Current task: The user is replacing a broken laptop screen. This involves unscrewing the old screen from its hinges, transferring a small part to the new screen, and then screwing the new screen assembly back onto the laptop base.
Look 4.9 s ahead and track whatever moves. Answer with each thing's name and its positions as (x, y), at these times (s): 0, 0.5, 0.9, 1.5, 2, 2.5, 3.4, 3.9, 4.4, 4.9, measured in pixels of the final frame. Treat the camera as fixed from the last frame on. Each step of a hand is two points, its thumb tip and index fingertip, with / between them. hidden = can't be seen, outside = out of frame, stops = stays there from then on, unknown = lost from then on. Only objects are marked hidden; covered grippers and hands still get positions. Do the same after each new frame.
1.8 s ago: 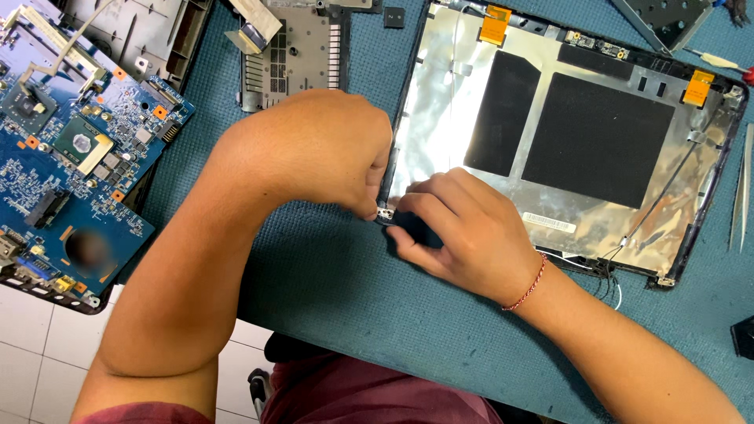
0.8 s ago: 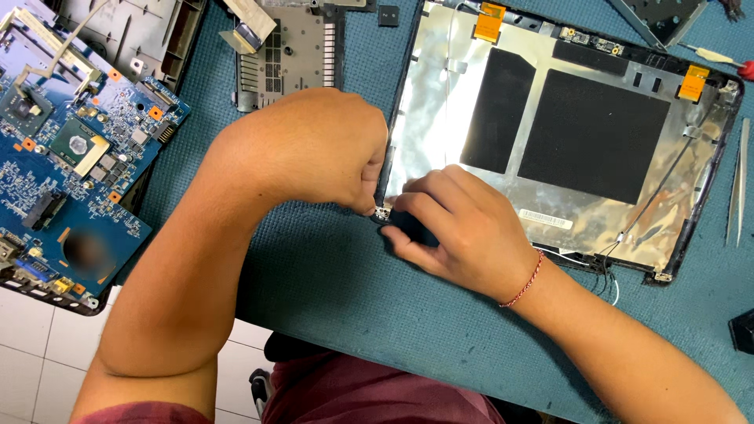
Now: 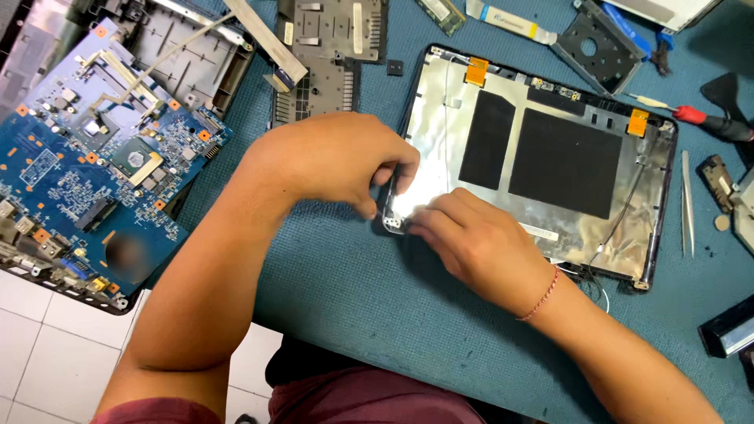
black laptop lid cover with foil lining: (533, 167) (729, 165) hidden hidden hidden hidden hidden hidden hidden hidden
left hand: (362, 216)/(391, 194) (634, 163)/(636, 126) unknown
right hand: (417, 225)/(418, 221) (716, 178)/(717, 195) unknown

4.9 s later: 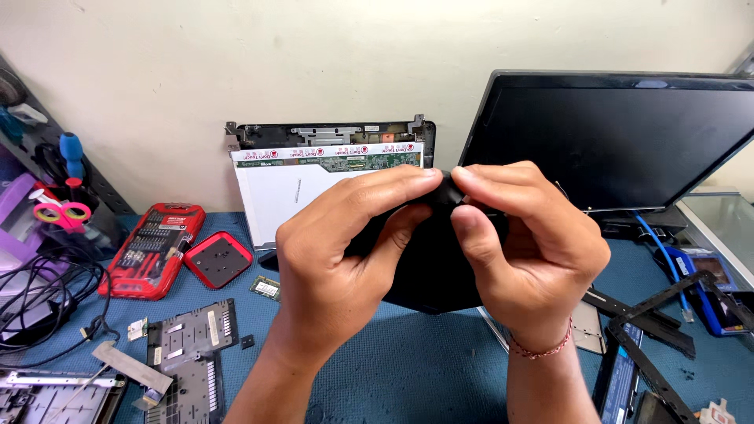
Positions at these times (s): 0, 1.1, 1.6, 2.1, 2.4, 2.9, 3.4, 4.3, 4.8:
black laptop lid cover with foil lining: (429, 253) (437, 254) (441, 254) (439, 256) (441, 269) (444, 292) (431, 314) outside outside
left hand: (415, 202)/(431, 180) (426, 207)/(430, 170) (428, 207)/(433, 169) (426, 205)/(428, 163) (428, 208)/(434, 166) (436, 220)/(443, 186) (418, 225)/(423, 196) outside outside
right hand: (463, 208)/(464, 182) (472, 189)/(475, 174) (476, 188)/(477, 173) (469, 189)/(474, 173) (477, 191)/(474, 182) (466, 211)/(479, 199) (454, 226)/(462, 197) outside outside

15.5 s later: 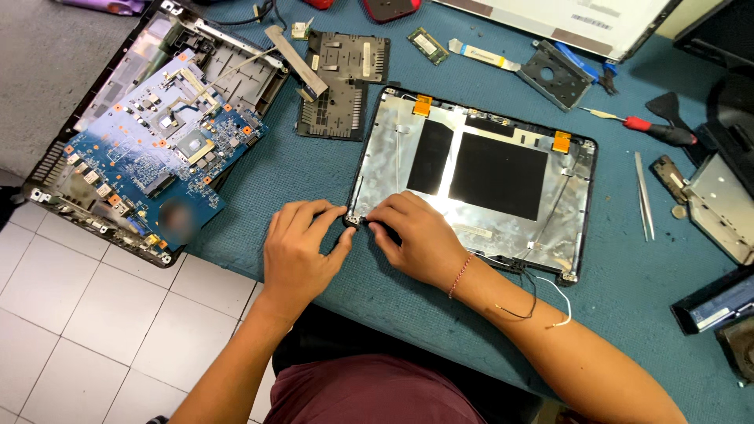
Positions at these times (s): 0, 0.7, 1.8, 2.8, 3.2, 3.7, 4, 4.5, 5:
red and black screwdriver: (637, 124) (637, 124) (665, 102) (511, 140) (522, 148) (515, 142) (522, 135) (549, 118) (577, 133)
left hand: (351, 227)/(343, 211) (362, 239)/(351, 211) (523, 126)/(537, 87) (476, 111)/(484, 117) (487, 116)/(482, 120) (481, 113)/(474, 128) (468, 102)/(497, 110) (471, 95)/(490, 92) (494, 120)/(485, 118)
right hand: (372, 224)/(369, 220) (448, 242)/(443, 211) (678, 117)/(671, 105) (509, 147)/(503, 146) (528, 161)/(523, 150) (528, 163)/(527, 146) (543, 165)/(541, 144) (596, 147)/(590, 112) (639, 158)/(640, 122)

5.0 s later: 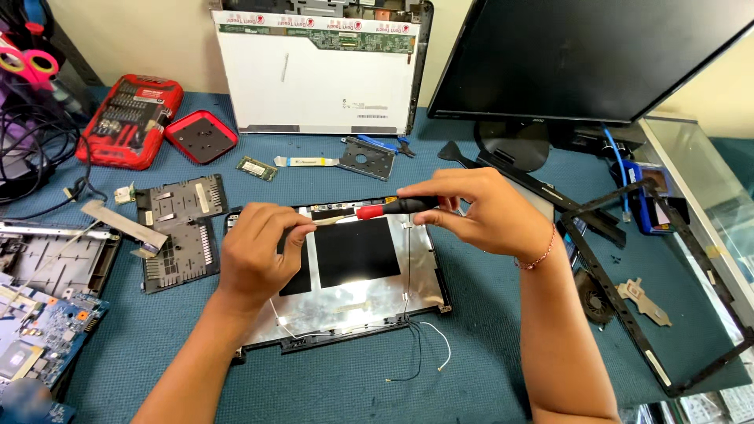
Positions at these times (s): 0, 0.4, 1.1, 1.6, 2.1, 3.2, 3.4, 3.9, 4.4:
red and black screwdriver: (371, 212) (373, 238) (385, 190) (469, 138) (412, 131) (480, 90) (494, 117) (480, 164) (458, 213)
LCD screen panel with white back: (318, 75) (318, 75) (318, 75) (318, 75) (322, 73) (311, 24) (333, 71) (340, 170) (326, 218)
left hand: (311, 222)/(307, 221) (316, 228)/(302, 246) (287, 206)/(293, 216) (213, 172)/(234, 159) (252, 110)/(216, 93) (113, 55)/(153, 32) (77, 106)/(164, 54) (217, 199)/(219, 169) (218, 216)/(217, 192)
right hand: (414, 216)/(400, 194) (420, 237)/(417, 237) (415, 195)/(402, 189) (451, 144)/(438, 137) (398, 131)/(405, 107) (454, 79)/(459, 48) (492, 95)/(479, 63) (459, 160)/(443, 152) (436, 224)/(428, 203)

